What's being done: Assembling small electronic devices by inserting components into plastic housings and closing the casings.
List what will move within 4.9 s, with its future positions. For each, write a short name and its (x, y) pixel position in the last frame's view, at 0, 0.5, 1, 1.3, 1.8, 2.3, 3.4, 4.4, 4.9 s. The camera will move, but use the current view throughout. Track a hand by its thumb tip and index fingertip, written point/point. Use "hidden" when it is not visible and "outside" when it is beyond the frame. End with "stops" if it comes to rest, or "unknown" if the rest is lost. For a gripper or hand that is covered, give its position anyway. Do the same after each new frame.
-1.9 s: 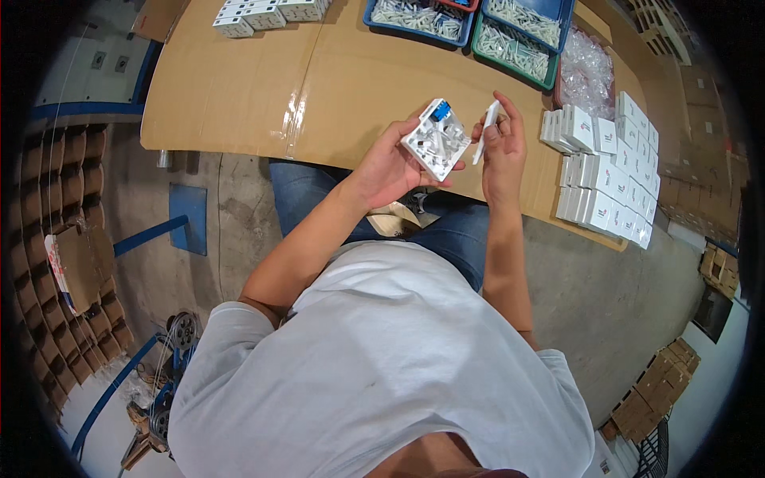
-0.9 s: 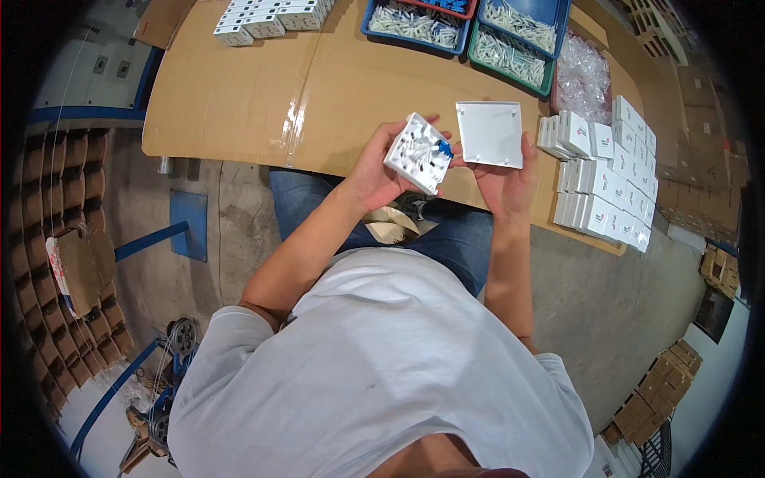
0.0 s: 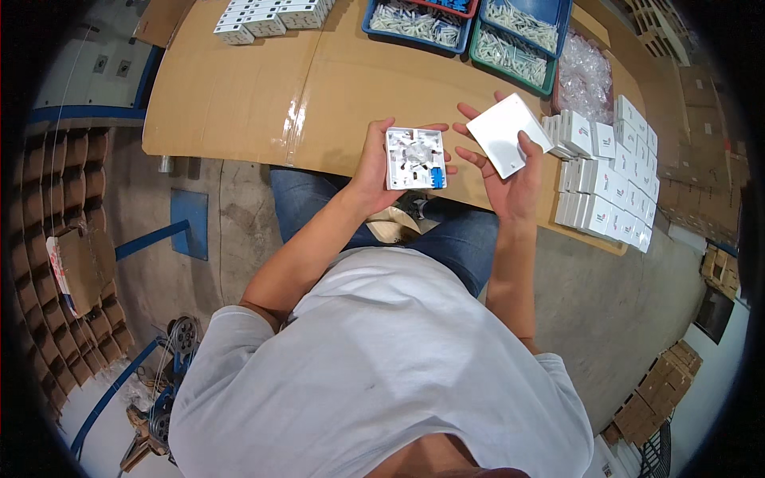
white plastic housing base with blue connector: (416, 159) (430, 153) (430, 150) (430, 151) (429, 152) (428, 146) stops
white square lid with logo: (509, 135) (482, 113) (461, 120) (452, 124) (442, 129) (446, 125) (437, 130) (444, 119) (436, 124)
left hand: (377, 106)/(445, 126) (398, 110)/(454, 134) (392, 107)/(454, 128) (395, 109)/(453, 124) (398, 110)/(450, 123) (397, 107)/(447, 118) (404, 113)/(443, 122) stops
right hand: (518, 135)/(493, 99) (488, 127)/(489, 107) (475, 135)/(471, 115) (470, 142)/(462, 119) (463, 147)/(452, 122) (460, 143)/(447, 116) (452, 147)/(436, 124) (464, 136)/(459, 129) (460, 142)/(452, 132)

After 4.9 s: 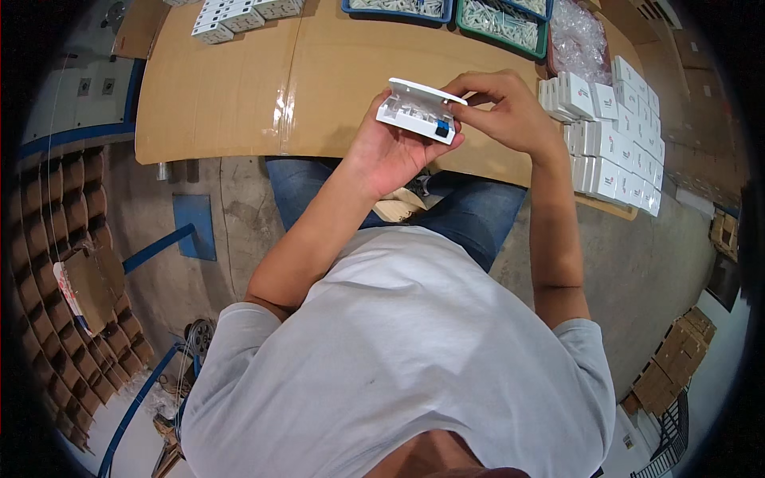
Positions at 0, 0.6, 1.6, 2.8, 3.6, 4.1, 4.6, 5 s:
white plastic housing base with blue connector: (416, 119) (412, 122) (417, 136) (417, 107) (448, 93) (448, 141) (426, 130) (445, 127)
white square lid with logo: (426, 93) (419, 104) (418, 114) (422, 98) (444, 114) (448, 161) (428, 142) (444, 142)
left hand: (388, 86)/(434, 92) (378, 88)/(428, 93) (393, 83)/(436, 93) (394, 89)/(399, 58) (437, 133)/(427, 105) (427, 153)/(439, 122) (415, 148)/(425, 124) (436, 151)/(434, 120)
right hand: (453, 109)/(444, 99) (448, 118)/(435, 102) (463, 140)/(422, 106) (446, 115)/(434, 101) (444, 135)/(450, 110) (453, 147)/(450, 113) (441, 148)/(452, 88) (448, 152)/(454, 115)

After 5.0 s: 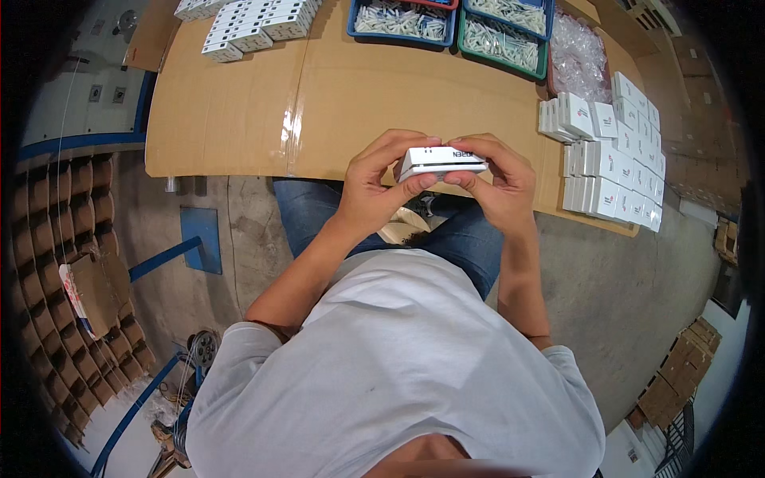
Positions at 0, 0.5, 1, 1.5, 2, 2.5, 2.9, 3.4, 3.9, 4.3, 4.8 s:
white plastic housing base with blue connector: (443, 155) (449, 148) (446, 156) (435, 145) (424, 156) (427, 159) (432, 159) (433, 160) (426, 161) stops
white square lid with logo: (442, 170) (448, 163) (445, 168) (437, 162) (433, 148) (447, 136) (441, 138) (436, 143) (432, 145) stops
left hand: (435, 179)/(433, 148) (435, 169)/(432, 139) (437, 177)/(445, 147) (432, 169)/(434, 134) (418, 140)/(416, 129) (409, 116)/(453, 123) (405, 114)/(451, 124) (404, 115)/(449, 127) stops
right hand: (446, 179)/(453, 143) (448, 171)/(462, 132) (453, 175)/(461, 145) (445, 166)/(453, 136) (428, 179)/(445, 115) (441, 169)/(440, 122) (441, 161)/(435, 126) (438, 155)/(428, 130) (431, 166)/(422, 135) (429, 175)/(420, 137) (428, 177)/(420, 138)

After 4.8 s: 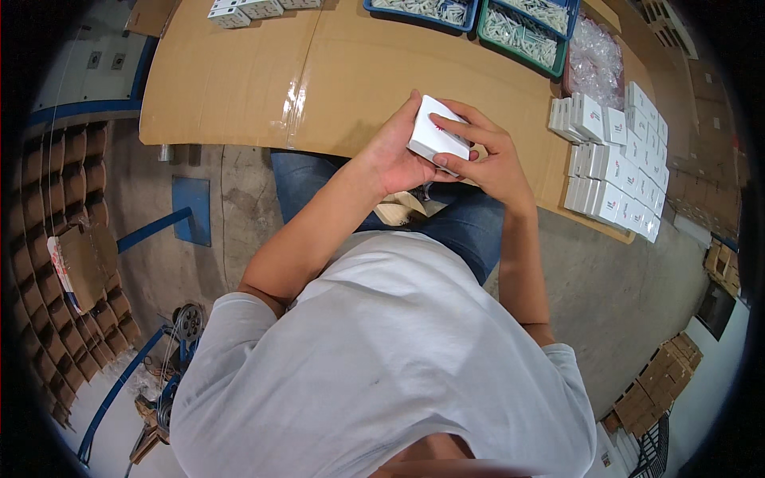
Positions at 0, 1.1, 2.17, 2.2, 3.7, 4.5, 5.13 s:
white plastic housing base with blue connector: (435, 143) (428, 93) (446, 134) (446, 134) (437, 136) (450, 129) (455, 122)
white square lid with logo: (441, 129) (431, 110) (443, 148) (443, 149) (437, 147) (444, 141) (449, 137)
left hand: (415, 90)/(458, 111) (423, 123)/(426, 100) (424, 152)/(451, 126) (423, 152)/(450, 126) (429, 154)/(442, 124) (422, 148)/(430, 114) (433, 141)/(436, 101)
right hand: (438, 160)/(434, 120) (438, 141)/(452, 117) (457, 159)/(468, 123) (457, 159)/(467, 124) (441, 156)/(449, 125) (454, 162)/(467, 123) (461, 152)/(473, 123)

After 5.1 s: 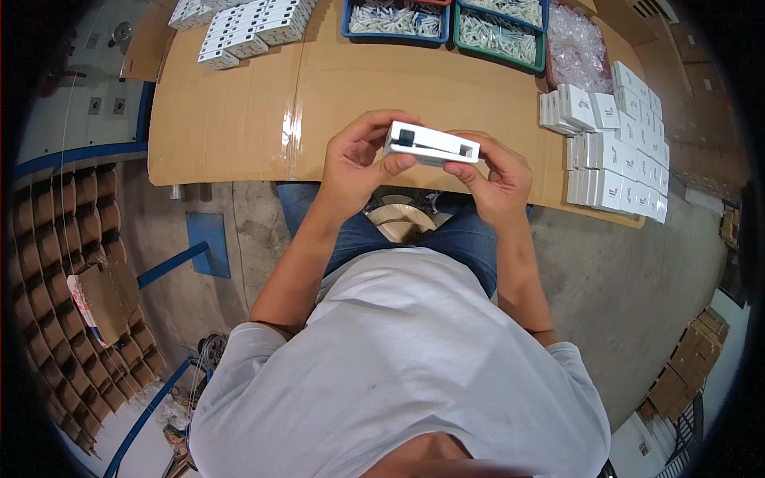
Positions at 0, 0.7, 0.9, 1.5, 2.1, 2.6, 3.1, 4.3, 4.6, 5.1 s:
white plastic housing base with blue connector: (434, 139) (431, 141) (430, 143) (435, 124) (444, 145) (448, 155) (425, 151) (411, 157) (417, 194) (423, 198)
white square lid with logo: (430, 154) (428, 156) (427, 158) (447, 141) (451, 156) (450, 167) (426, 163) (413, 183) (420, 209) (423, 212)
left hand: (415, 160)/(413, 121) (408, 158)/(407, 121) (409, 165)/(409, 130) (442, 182)/(428, 120) (424, 166)/(430, 134) (424, 176)/(433, 148) (405, 179)/(418, 152) (394, 191)/(387, 163) (416, 227)/(413, 176) (405, 219)/(404, 189)
right hand: (445, 166)/(452, 136) (436, 172)/(445, 139) (438, 170)/(443, 142) (477, 135)/(473, 110) (437, 160)/(457, 107) (432, 180)/(450, 147) (427, 170)/(422, 143) (432, 191)/(434, 154) (421, 221)/(427, 191) (438, 223)/(454, 174)

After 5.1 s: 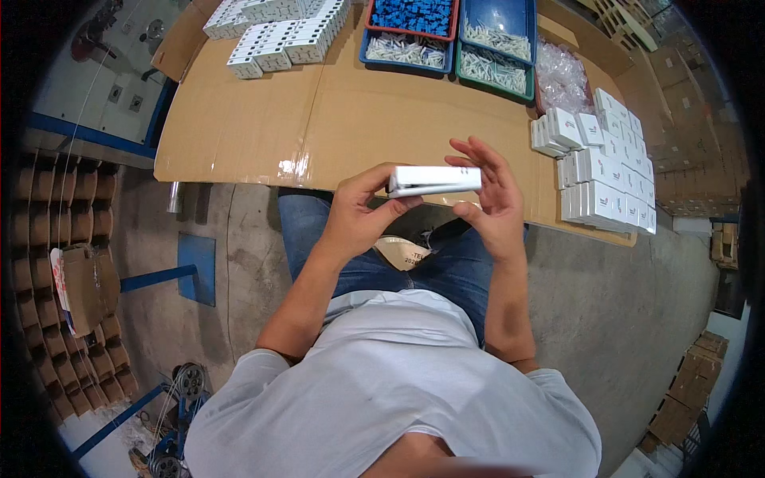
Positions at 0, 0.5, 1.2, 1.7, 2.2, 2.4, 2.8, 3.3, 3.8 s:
white plastic housing base with blue connector: (435, 177) (435, 195) (428, 210) (432, 211) (433, 206) (429, 196) (432, 189) stops
white square lid with logo: (435, 190) (433, 207) (428, 224) (432, 223) (432, 222) (427, 217) (429, 206) (430, 203) (428, 199)
left hand: (416, 201)/(416, 173) (419, 214)/(420, 186) (424, 231)/(426, 196) (428, 228)/(430, 200) (428, 224)/(426, 195) (415, 210)/(415, 181) (415, 191)/(412, 177) (415, 178)/(417, 181) (421, 186)/(423, 179)
right hand: (451, 194)/(464, 151) (442, 219)/(446, 188) (440, 231)/(450, 187) (435, 231)/(445, 199) (438, 227)/(445, 198) (448, 218)/(446, 193) (453, 191)/(449, 183) (449, 183)/(447, 186) (464, 176)/(449, 186)

